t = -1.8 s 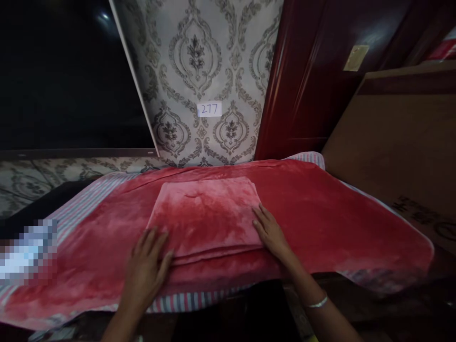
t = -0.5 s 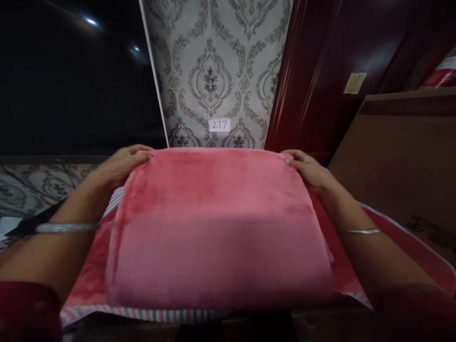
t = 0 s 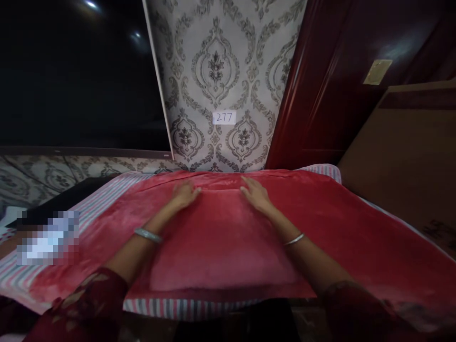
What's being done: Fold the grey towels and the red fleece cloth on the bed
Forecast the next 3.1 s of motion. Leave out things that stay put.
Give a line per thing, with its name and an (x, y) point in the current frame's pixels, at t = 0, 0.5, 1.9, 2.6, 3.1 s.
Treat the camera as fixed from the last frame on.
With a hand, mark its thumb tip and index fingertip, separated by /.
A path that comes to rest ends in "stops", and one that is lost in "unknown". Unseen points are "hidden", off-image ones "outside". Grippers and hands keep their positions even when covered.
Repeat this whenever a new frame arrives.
left hand: (198, 190)/(195, 183) (208, 208)/(203, 196) (185, 216)/(181, 211) (179, 230)/(175, 223) (171, 227)/(168, 222)
right hand: (243, 189)/(243, 179) (229, 207)/(231, 196) (268, 215)/(268, 201) (286, 245)/(285, 231) (280, 242)/(283, 226)

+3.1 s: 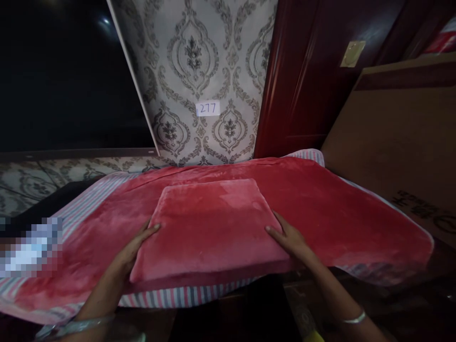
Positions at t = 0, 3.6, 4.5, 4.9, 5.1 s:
left hand: (159, 224)/(157, 220) (190, 200)/(191, 196) (220, 259)/(216, 226) (220, 266)/(218, 229) (220, 262)/(218, 228)
right hand: (266, 226)/(269, 211) (249, 201)/(248, 196) (197, 212)/(190, 201) (206, 188)/(203, 182) (206, 188)/(203, 181)

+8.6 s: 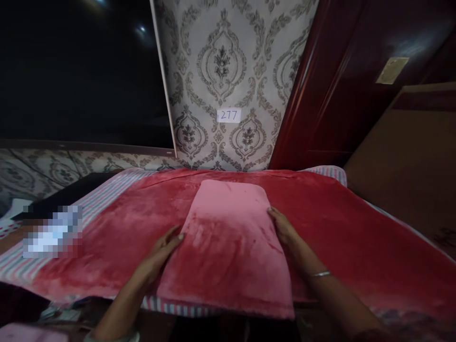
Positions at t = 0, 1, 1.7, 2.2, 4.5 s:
folded pinkish-red fleece cloth: (229, 237) (229, 241) (230, 240) (230, 239) (219, 227)
left hand: (185, 233)/(182, 226) (165, 268)/(168, 256) (172, 278)/(180, 242) (174, 278)/(174, 236) unknown
right hand: (267, 206)/(260, 204) (278, 236)/(272, 222) (285, 276)/(279, 253) (283, 278)/(279, 253) (267, 170)/(263, 176)

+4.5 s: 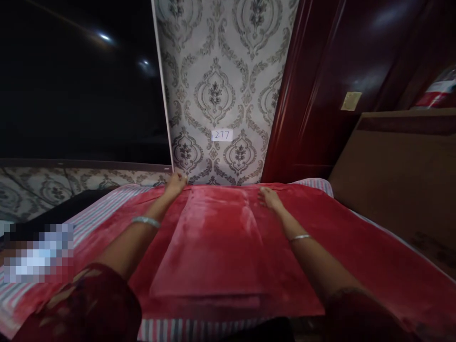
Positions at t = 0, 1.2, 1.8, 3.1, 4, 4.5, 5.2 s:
right hand: (259, 183)/(256, 188) (207, 200)/(204, 194) (185, 217)/(180, 213) (227, 209)/(222, 202) (230, 198)/(229, 191) (268, 241)/(267, 229) (280, 296)/(270, 290)

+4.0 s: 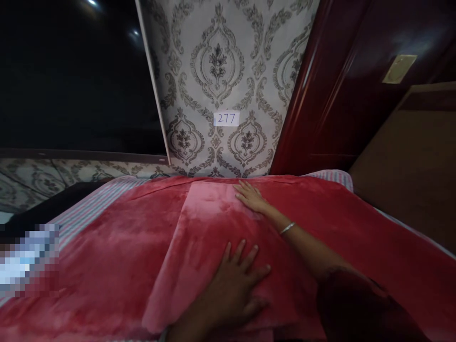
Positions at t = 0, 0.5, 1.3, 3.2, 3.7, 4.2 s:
left hand: (262, 304)/(273, 269) (176, 249)/(174, 239) (178, 264)/(171, 269) (253, 188)/(251, 186) (257, 188)/(255, 183) (240, 260)/(247, 237)
right hand: (234, 195)/(233, 186) (281, 249)/(278, 232) (298, 325)/(285, 316) unknown

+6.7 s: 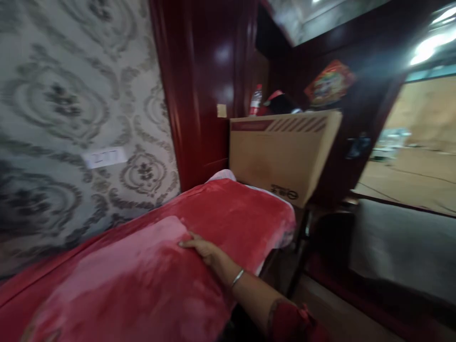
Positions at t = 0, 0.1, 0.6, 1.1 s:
folded pinkish-red fleece cloth: (132, 290) (149, 275) (312, 240) outside
right hand: (180, 249)/(178, 234) (193, 241)/(190, 227) (406, 193)/(377, 180) unknown

